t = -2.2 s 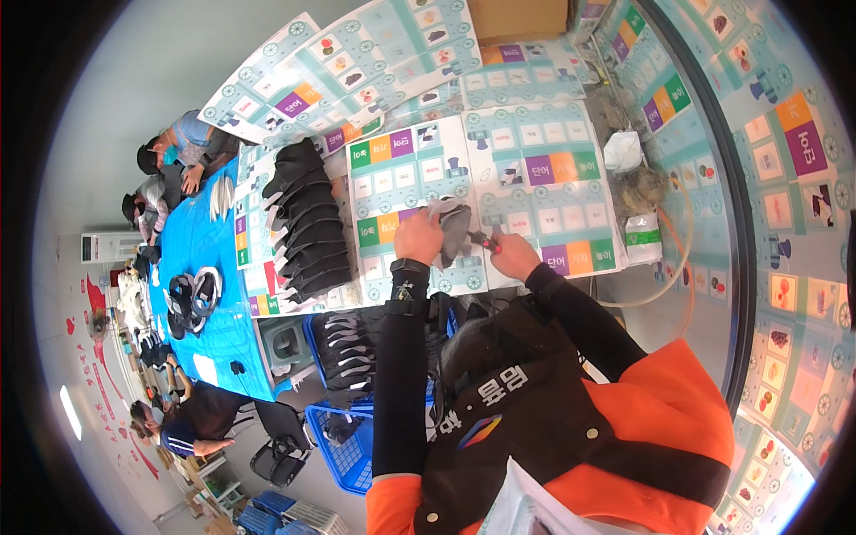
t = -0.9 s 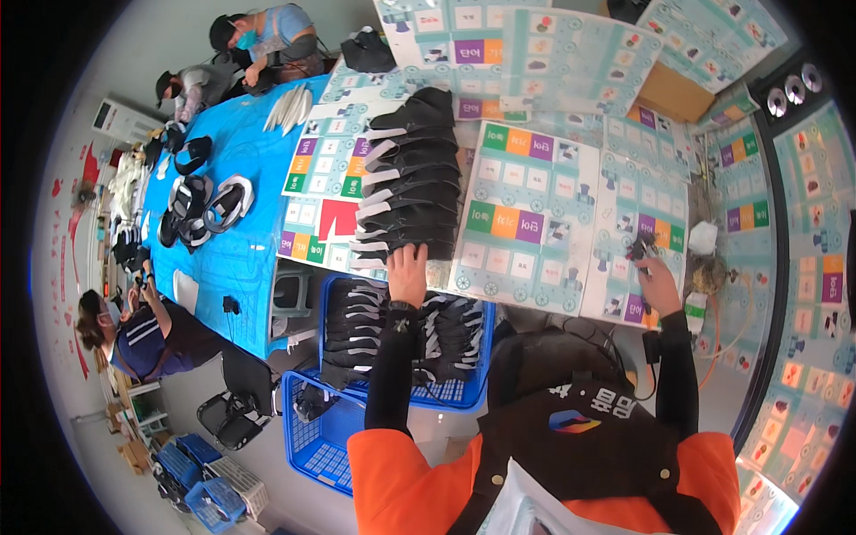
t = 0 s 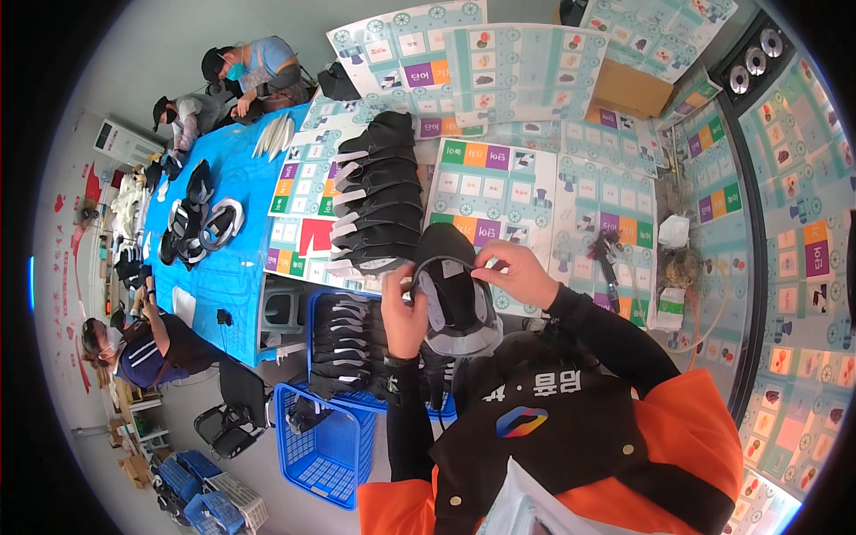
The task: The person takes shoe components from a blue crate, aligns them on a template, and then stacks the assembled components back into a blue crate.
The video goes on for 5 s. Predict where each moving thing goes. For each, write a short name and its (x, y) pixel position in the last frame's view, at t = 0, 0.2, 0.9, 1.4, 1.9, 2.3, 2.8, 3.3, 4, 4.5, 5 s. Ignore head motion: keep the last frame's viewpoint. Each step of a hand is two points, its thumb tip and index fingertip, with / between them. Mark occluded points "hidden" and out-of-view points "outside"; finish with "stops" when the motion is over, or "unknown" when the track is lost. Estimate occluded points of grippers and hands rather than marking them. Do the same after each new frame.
spray gun with hose: (603, 251) (603, 251) (603, 251) (603, 251) (599, 247) (590, 255) (554, 275) (558, 270) (548, 273) (546, 284) (558, 272)
black and gray shoe upper: (452, 289) (463, 285) (484, 286) (483, 237) (533, 244) (535, 245) (536, 248) stops
left hand: (416, 291)/(408, 266) (438, 282)/(427, 265) (441, 256)/(455, 257) (452, 265)/(445, 255) (528, 246)/(522, 231) (529, 243)/(514, 245) (529, 248)/(516, 248) (528, 251)/(511, 251) stops
right hand: (476, 283)/(479, 268) (493, 262)/(497, 256) (514, 264)/(510, 251) (542, 226)/(542, 212) (597, 265)/(604, 250) (586, 271)/(582, 267) (552, 288)/(550, 287) (557, 280)/(554, 282) (550, 287)/(547, 289) (548, 298)/(546, 299) (556, 285)/(555, 286)

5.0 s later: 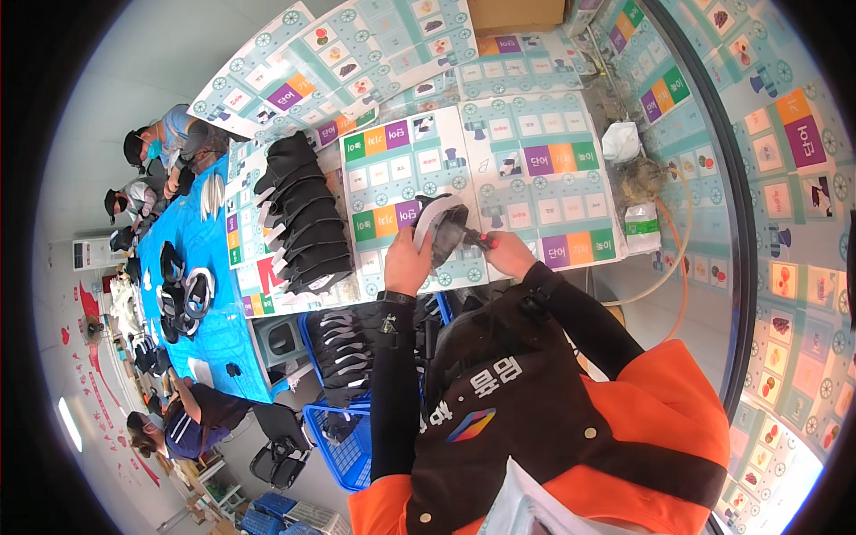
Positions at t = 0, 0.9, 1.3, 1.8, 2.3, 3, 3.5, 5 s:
spray gun with hose: (477, 239) (480, 239) (482, 234) (481, 232) (479, 234) (485, 230) (484, 234) (531, 196)
black and gray shoe upper: (441, 227) (442, 225) (443, 223) (441, 224) (442, 225) (440, 222) (440, 223) (223, 307)
left hand: (428, 233)/(415, 236) (432, 229)/(419, 235) (433, 227)/(419, 233) (434, 227)/(420, 232) (436, 227)/(422, 233) (435, 226)/(422, 230) (435, 226)/(422, 231) (247, 337)/(244, 333)
right hand: (485, 250)/(487, 250) (490, 245)/(488, 244) (490, 243)/(490, 242) (490, 242)/(490, 241) (489, 244)/(490, 244) (493, 238)/(494, 239) (492, 242)/(493, 242) (532, 202)/(533, 178)

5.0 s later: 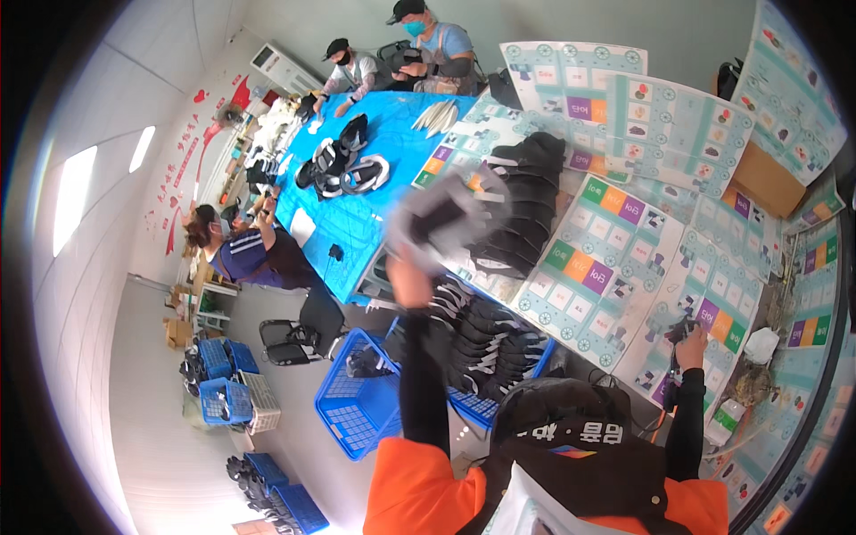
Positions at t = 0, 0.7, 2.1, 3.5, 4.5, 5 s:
black and gray shoe upper: (447, 217) (327, 161) stops
black and gray shoe upper: (506, 255) (485, 247) (502, 285) (600, 290) (575, 312) (602, 296)
left hand: (409, 249)/(404, 243) (489, 260)/(493, 249) (477, 277)/(473, 270) (520, 274)/(518, 249) (548, 289)/(550, 292) (562, 270)/(565, 242)
right hand: (677, 336)/(690, 320) (670, 332)/(671, 324) (584, 328)/(580, 326) (639, 275)/(635, 285) (590, 296)/(593, 297) (638, 278)/(638, 257)

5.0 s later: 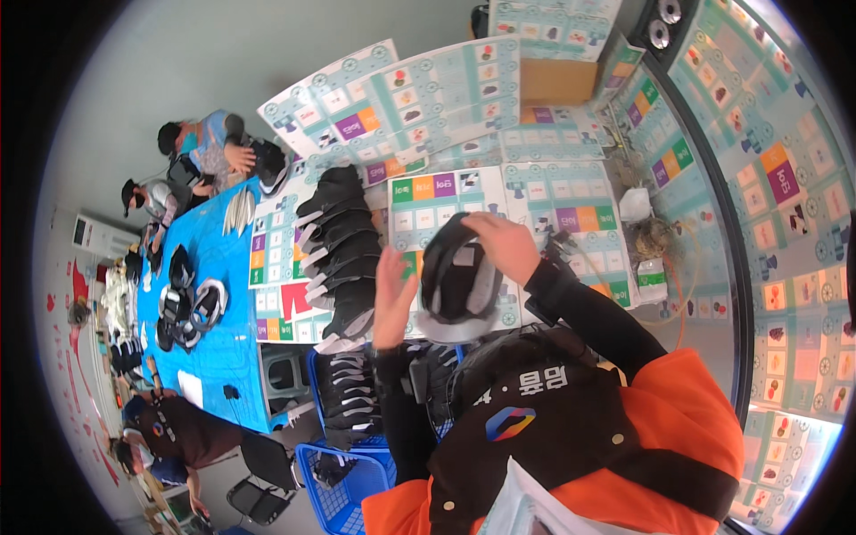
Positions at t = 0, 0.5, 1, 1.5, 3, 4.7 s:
spray gun with hose: (555, 247) (552, 246) (550, 252) (526, 269) (517, 284) (565, 246)
black and gray shoe upper: (459, 277) (481, 258) (499, 256) (499, 256) (494, 261) (201, 301)
left hand: (412, 280)/(399, 255) (462, 253)/(455, 244) (488, 251)/(482, 244) (493, 247)/(484, 243) (486, 254)/(476, 248) (238, 354)/(231, 353)
right hand: (481, 240)/(469, 223) (549, 268)/(553, 245) (544, 271)/(544, 263) (529, 279)/(527, 279) (527, 291)/(524, 291) (568, 248)/(567, 235)

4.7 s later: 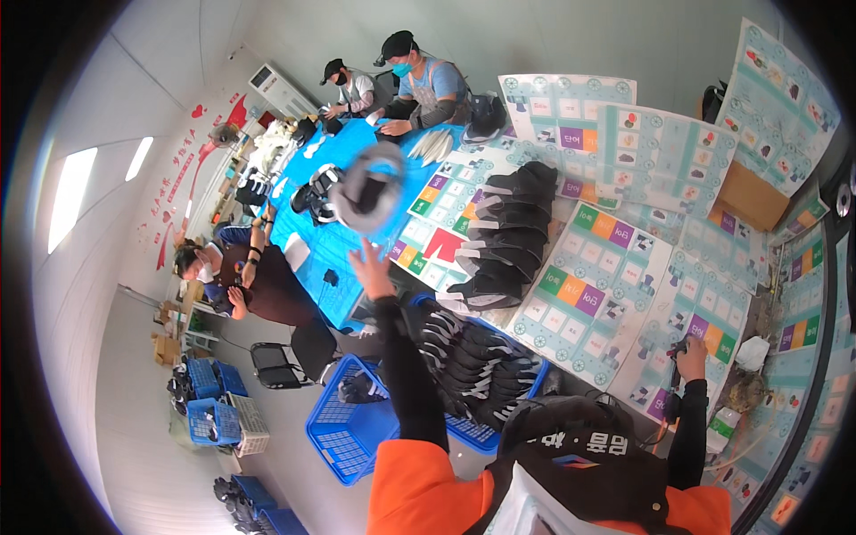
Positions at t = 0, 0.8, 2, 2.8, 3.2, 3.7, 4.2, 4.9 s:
spray gun with hose: (682, 349) (682, 348) (682, 348) (682, 348) (683, 343) (642, 353) (642, 350) (632, 351)
black and gray shoe upper: (369, 191) (337, 173) hidden hidden hidden hidden hidden hidden
black and gray shoe upper: (487, 289) (487, 293) (597, 332) (628, 306) (642, 324) stops
left hand: (375, 250)/(369, 246) (480, 289)/(482, 280) (571, 300)/(579, 306) (599, 295)/(594, 287) (636, 317)/(626, 310) (643, 318)/(631, 310) (639, 319)/(629, 311) (633, 319)/(619, 308)
right hand: (683, 353)/(690, 340) (642, 352)/(644, 346) (623, 313)/(618, 314) (652, 338)/(664, 325) (674, 359)/(685, 350) (632, 368)/(632, 361) (633, 365)/(635, 358) (631, 360)/(630, 359)

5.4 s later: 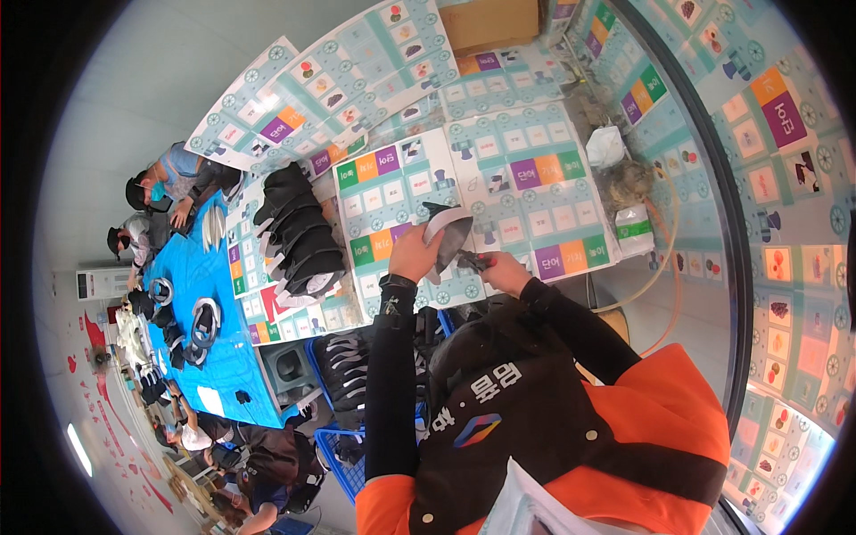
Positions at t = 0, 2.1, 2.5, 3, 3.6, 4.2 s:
spray gun with hose: (472, 262) (514, 218) (487, 233) (496, 229) stops
black and gray shoe upper: (449, 237) (132, 350) hidden hidden hidden hidden
black and gray shoe upper: (312, 274) (312, 274) (308, 285) (374, 317) (339, 325) (296, 301)
black and gray shoe upper: hidden (293, 264) (293, 264) (372, 282) (405, 233) (414, 260)
left hand: (442, 233)/(429, 231) (282, 319)/(261, 316) (308, 275)/(307, 274) (345, 323)/(340, 315) (306, 339)/(302, 335) (373, 278)/(362, 267)
right hand: (483, 272)/(481, 272) (519, 212)/(517, 204) (496, 231)/(491, 224) (379, 309)/(359, 271) (422, 203)/(423, 197) (396, 254)/(400, 248)

